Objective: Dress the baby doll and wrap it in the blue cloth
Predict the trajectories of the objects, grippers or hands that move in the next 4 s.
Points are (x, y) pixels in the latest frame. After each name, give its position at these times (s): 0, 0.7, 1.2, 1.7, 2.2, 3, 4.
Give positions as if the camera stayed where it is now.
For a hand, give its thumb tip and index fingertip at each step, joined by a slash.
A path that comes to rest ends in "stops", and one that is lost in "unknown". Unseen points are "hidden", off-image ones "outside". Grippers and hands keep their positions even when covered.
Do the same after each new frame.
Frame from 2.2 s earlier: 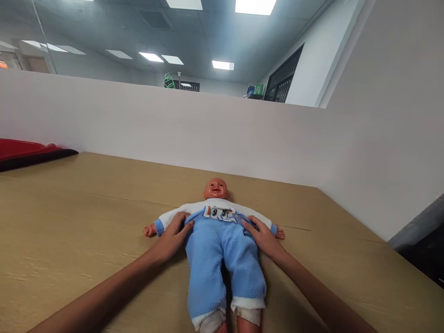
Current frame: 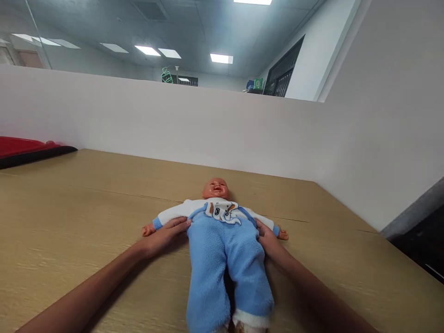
baby doll in white shirt: (221, 233) (218, 230) (211, 225) (206, 225) stops
blue fleece overalls: (225, 254) (221, 252) (211, 245) (209, 246) (208, 245) (207, 247) (203, 245)
left hand: (193, 222)/(192, 228) (189, 212)/(186, 216) (185, 212)/(184, 213) (178, 203)/(175, 206) (183, 202)/(174, 215) (170, 223)/(178, 215) (159, 214)/(159, 210)
right hand: (246, 237)/(243, 224) (228, 198)/(222, 194) (178, 207)/(168, 202) (187, 211)/(181, 208) (185, 199)/(187, 201) (191, 192)/(192, 191) (215, 214)/(217, 205)

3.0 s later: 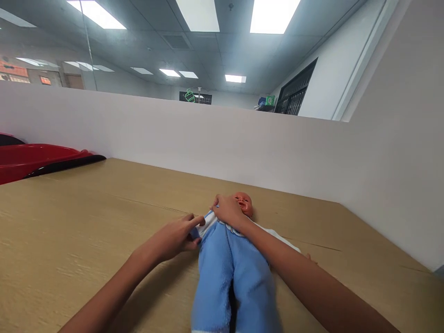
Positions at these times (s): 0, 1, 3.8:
baby doll in white shirt: (230, 244) (233, 245) (242, 251)
blue fleece overalls: (232, 270) (231, 268) (239, 277)
left hand: (198, 240)/(205, 232) (186, 228)/(184, 224) (260, 238)/(258, 230)
right hand: (214, 207)/(215, 207) (244, 234)/(242, 224) unknown

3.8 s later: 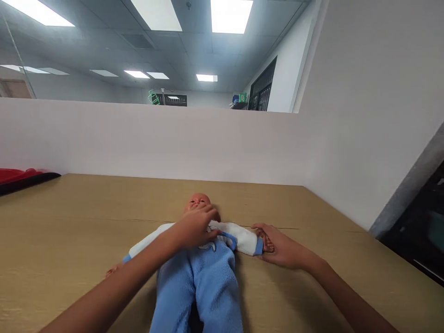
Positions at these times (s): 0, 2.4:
left hand: (218, 232)/(218, 225) (200, 217)/(205, 216)

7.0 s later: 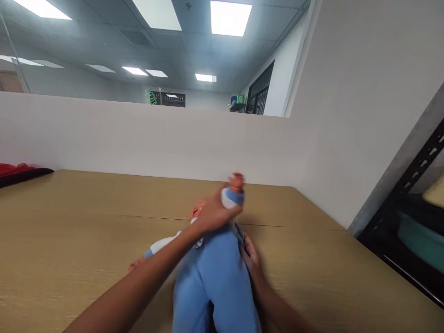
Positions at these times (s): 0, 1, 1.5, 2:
baby doll in white shirt: (212, 252) (168, 240) (163, 242) (168, 241)
blue fleece overalls: (215, 277) (160, 273) (151, 275) (161, 269)
left hand: (241, 213)/(237, 200) (149, 222)/(155, 215) (147, 219)/(150, 220) (153, 218)/(158, 222)

